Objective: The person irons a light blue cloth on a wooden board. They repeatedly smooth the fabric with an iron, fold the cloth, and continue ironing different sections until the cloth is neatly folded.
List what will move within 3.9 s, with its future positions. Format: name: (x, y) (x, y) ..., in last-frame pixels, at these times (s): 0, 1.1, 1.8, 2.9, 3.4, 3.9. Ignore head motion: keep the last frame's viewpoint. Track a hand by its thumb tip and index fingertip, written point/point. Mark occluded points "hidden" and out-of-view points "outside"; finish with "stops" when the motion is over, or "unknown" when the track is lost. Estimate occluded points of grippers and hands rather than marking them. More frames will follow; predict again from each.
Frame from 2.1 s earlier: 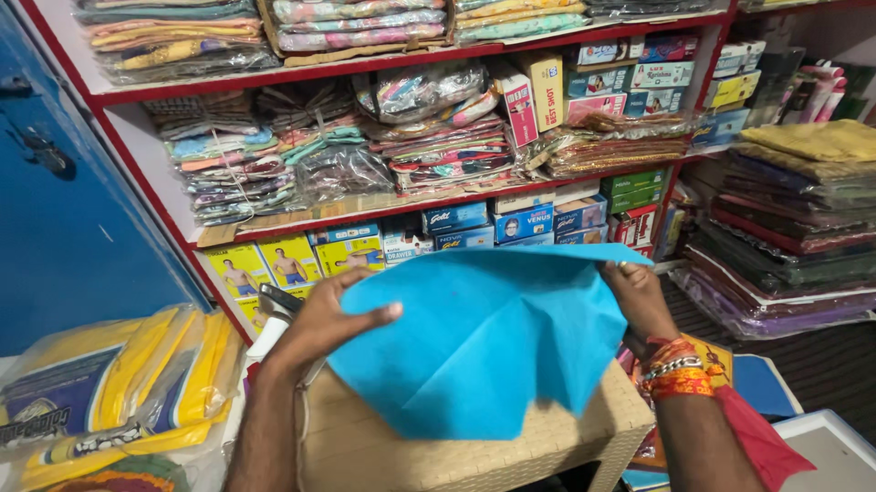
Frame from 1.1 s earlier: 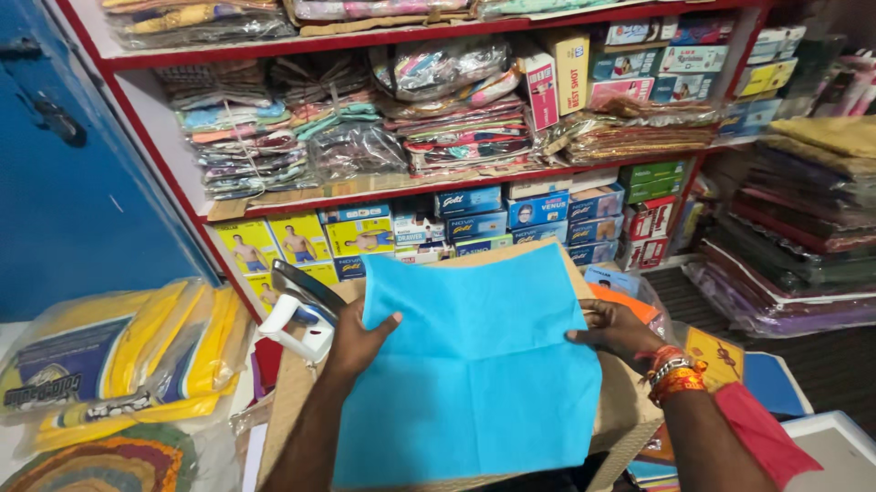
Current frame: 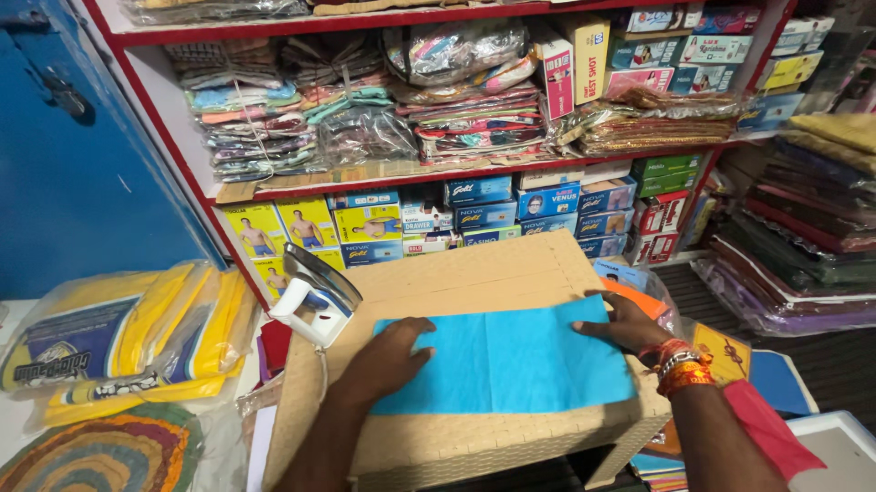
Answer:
light blue cloth: (500, 359) (484, 377) (461, 360) (445, 349) (457, 342) (457, 342)
white and blue electric iron: (315, 295) (315, 295) (315, 295) (315, 295) (309, 297) (338, 286)
left hand: (426, 353)/(428, 331) (423, 345)/(425, 333) (428, 382)/(429, 362) (387, 301)/(376, 291) (304, 315)/(302, 307) (334, 264)/(325, 268)
right hand: (576, 325)/(588, 296) (510, 362)/(504, 299) (499, 325)/(515, 309) (455, 340)/(447, 311) (429, 363)/(429, 324) (413, 390)/(407, 347)

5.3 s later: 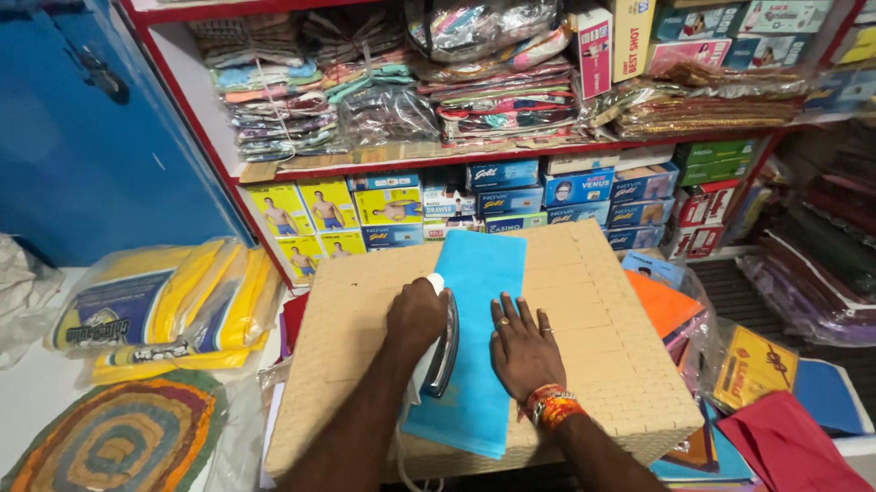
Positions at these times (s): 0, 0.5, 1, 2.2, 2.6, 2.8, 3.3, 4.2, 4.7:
white and blue electric iron: (435, 342) (448, 336) (467, 344) (491, 401) (488, 404) (480, 377) (452, 347) (432, 359) (451, 364)
left hand: (450, 291)/(430, 298) (465, 285)/(447, 290) (485, 293)/(466, 298) (507, 354)/(480, 356) (505, 354)/(477, 359) (494, 326)/(473, 336) (468, 299)/(446, 306) (446, 308)/(423, 315) (465, 316)/(443, 322)
right hand: (496, 335)/(497, 299) (505, 324)/(510, 295) (515, 321)/(520, 303) (529, 320)/(515, 310) (521, 322)/(516, 309) (513, 318)/(517, 305) (517, 320)/(512, 296) stops

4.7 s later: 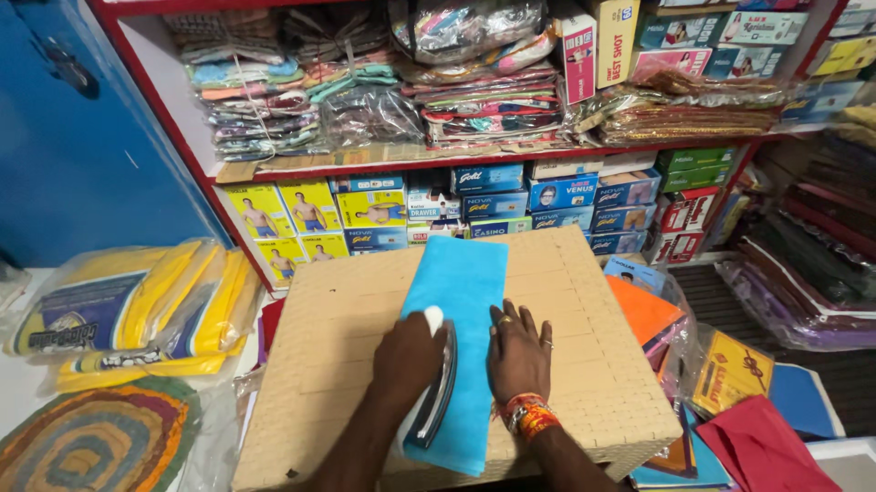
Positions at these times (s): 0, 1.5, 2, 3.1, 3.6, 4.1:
light blue cloth: (460, 348) (413, 375) (415, 385) (457, 340) stops
white and blue electric iron: (433, 379) (367, 384) (372, 361) (433, 305) (454, 309) (477, 312)
left hand: (446, 329)/(424, 335) (372, 321)/(349, 335) (382, 307)/(358, 314) (445, 261)/(426, 268) (468, 267)/(449, 272) (493, 267)/(472, 271)
right hand: (494, 330)/(493, 310) (415, 394)/(410, 351) (458, 361)/(459, 325) (479, 360)/(494, 319) (484, 362)/(499, 322) (493, 359)/(518, 311)

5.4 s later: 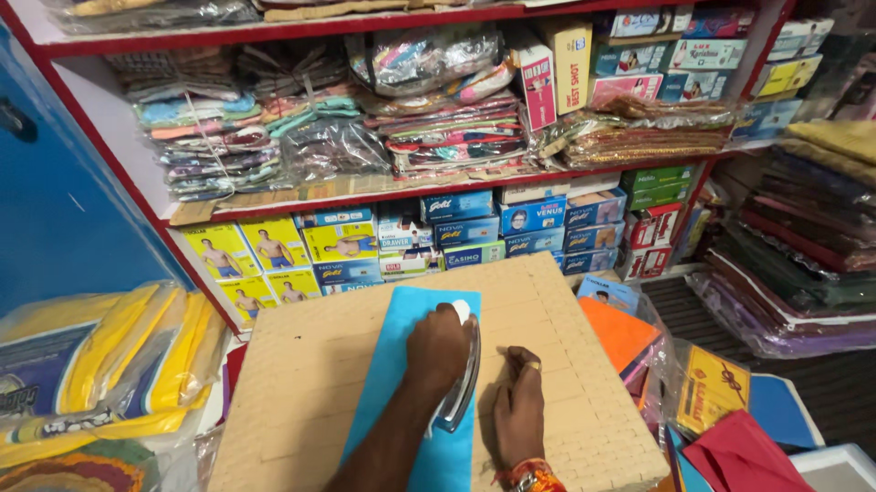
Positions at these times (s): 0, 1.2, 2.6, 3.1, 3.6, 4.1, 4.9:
light blue cloth: (411, 390) (411, 390) (331, 454) (369, 390) (338, 241) (375, 355) (354, 393)
white and blue electric iron: (460, 368) (398, 338) (279, 411) (262, 397) (271, 374) (243, 367) (265, 403)
left hand: (474, 316)/(449, 319) (406, 289)/(388, 297) (276, 350)/(255, 363) (257, 339)/(242, 339) (255, 334)/(236, 349) (224, 323)/(226, 336) (272, 350)/(248, 356)
right hand: (509, 386)/(510, 350) (450, 401)/(465, 353) outside/(317, 474) (371, 409)/(365, 382) (384, 200)/(366, 186) (407, 368)/(394, 353) (429, 396)/(458, 379)

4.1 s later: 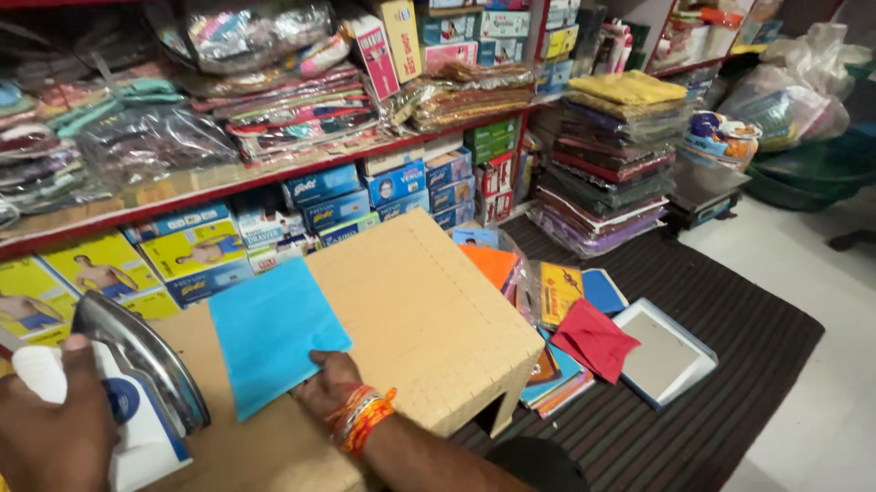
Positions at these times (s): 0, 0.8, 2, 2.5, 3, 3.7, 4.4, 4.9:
light blue cloth: (276, 332) (267, 366) (204, 361) stops
white and blue electric iron: (120, 390) (160, 420) (232, 422) (237, 412) (245, 412) (276, 406) (295, 389) (312, 397)
left hand: (81, 346)/(85, 364) (152, 362)/(120, 380) (229, 364)/(198, 378) (230, 355)/(200, 369) (239, 353)/(209, 365) (273, 353)/(245, 363) (293, 337)/(268, 347) (303, 345)/(279, 355)
right hand: (309, 348)/(291, 340) (339, 363)/(362, 340) (293, 369)/(287, 336) (311, 380)/(304, 338) (314, 377)/(306, 337) (317, 367)/(310, 333) (348, 355)/(323, 324) (347, 342)/(328, 321)

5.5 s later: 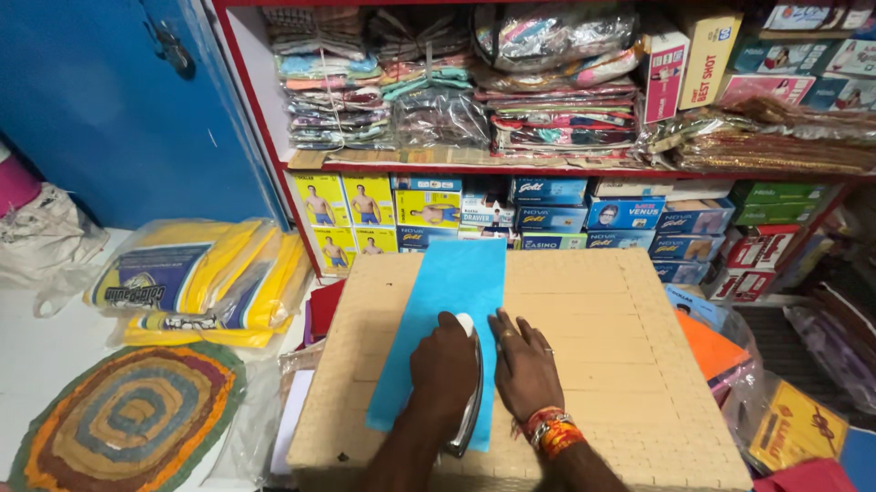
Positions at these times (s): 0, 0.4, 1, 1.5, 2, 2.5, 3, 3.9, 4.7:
light blue cloth: (442, 321) (442, 321) (442, 321) (442, 321) (442, 321) (433, 358) (445, 397) (468, 370) (468, 370)
white and blue electric iron: (465, 383) (435, 378) (445, 363) (443, 357) (427, 402) (385, 330) (417, 347) (489, 314) (478, 318)
left hand: (474, 334)/(451, 333) (443, 330)/(421, 330) (457, 312)/(433, 310) (453, 311)/(430, 309) (449, 356)/(422, 340) (390, 282)/(358, 278) (433, 302)/(404, 297) (509, 275)/(483, 270) (495, 276)/(471, 271)
right hand: (504, 349)/(493, 317) (495, 351)/(494, 322) (494, 353)/(494, 320) (495, 355)/(496, 321) (495, 360)/(493, 326) (445, 395)/(456, 350) (486, 380)/(499, 341) (499, 381)/(530, 353) (499, 384)/(521, 336)

